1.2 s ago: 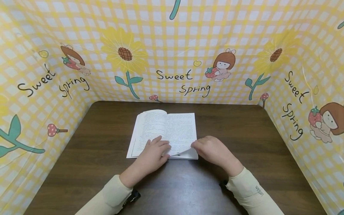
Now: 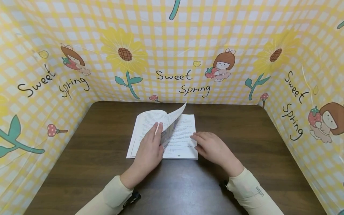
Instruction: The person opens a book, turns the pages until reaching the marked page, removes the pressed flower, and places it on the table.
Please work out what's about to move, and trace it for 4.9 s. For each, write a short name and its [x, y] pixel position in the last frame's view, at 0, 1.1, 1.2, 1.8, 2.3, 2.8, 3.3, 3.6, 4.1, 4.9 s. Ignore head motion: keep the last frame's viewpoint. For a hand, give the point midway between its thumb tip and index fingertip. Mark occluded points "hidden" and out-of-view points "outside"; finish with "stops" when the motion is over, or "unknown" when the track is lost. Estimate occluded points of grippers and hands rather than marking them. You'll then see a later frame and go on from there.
left hand: [157, 135] [152, 143] [152, 144] [157, 146] [158, 147] [166, 152] [164, 151] [163, 148] [157, 136] [158, 145]
right hand: [187, 141] [186, 152] [186, 152] [187, 152] [192, 151] [188, 145] [185, 144] [186, 139] [186, 145] [186, 151]

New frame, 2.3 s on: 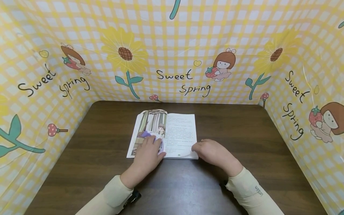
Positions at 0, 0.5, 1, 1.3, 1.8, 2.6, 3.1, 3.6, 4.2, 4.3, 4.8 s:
left hand: [158, 146] [167, 152] [164, 151] [164, 148] [157, 136] [158, 144] [159, 146] [161, 147] [166, 152] stops
right hand: [192, 150] [188, 145] [186, 144] [187, 138] [186, 144] [186, 151] [186, 152] [188, 153] [188, 147] [187, 146] [186, 142]

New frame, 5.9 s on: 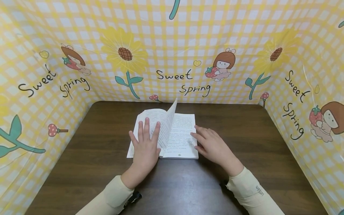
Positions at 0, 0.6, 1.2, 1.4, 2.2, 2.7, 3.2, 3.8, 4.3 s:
left hand: [154, 137] [153, 140] [153, 141] [153, 142] [155, 143] [157, 144] [166, 151] [163, 151] [163, 145]
right hand: [188, 140] [186, 149] [186, 150] [186, 151] [186, 152] [191, 153] [191, 147] [187, 144] [187, 138]

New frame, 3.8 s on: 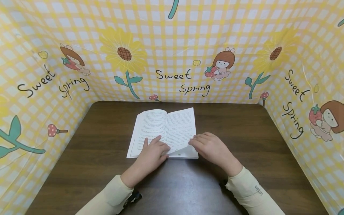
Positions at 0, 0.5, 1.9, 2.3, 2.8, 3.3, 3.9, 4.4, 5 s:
left hand: [163, 151] [162, 145] [159, 144] stops
right hand: [186, 144] [187, 138] [187, 143] [186, 149] [186, 150] [186, 151] [189, 151] [190, 146] [186, 140]

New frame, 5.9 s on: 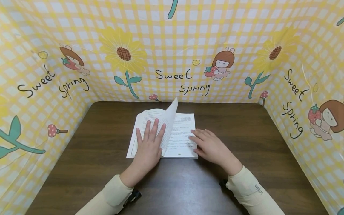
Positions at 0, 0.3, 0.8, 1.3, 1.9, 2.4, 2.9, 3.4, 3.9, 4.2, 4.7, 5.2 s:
left hand: [157, 137] [159, 141] [157, 143] [157, 144] [158, 143] [158, 143] [159, 143] [168, 149] [167, 150] [166, 149] [159, 133] [159, 135]
right hand: [186, 143] [186, 146] [186, 150] [186, 151] [186, 151] [186, 151] [189, 152] [191, 148] [188, 144] [187, 138] [187, 138] [185, 145]

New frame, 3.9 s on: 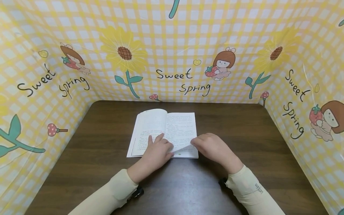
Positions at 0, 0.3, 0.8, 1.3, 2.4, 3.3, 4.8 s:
left hand: [167, 150] [166, 148] [160, 133] [159, 135] [156, 144] [159, 144] [158, 135]
right hand: [188, 144] [187, 138] [188, 138] [186, 145] [185, 151] [190, 151] [185, 149]

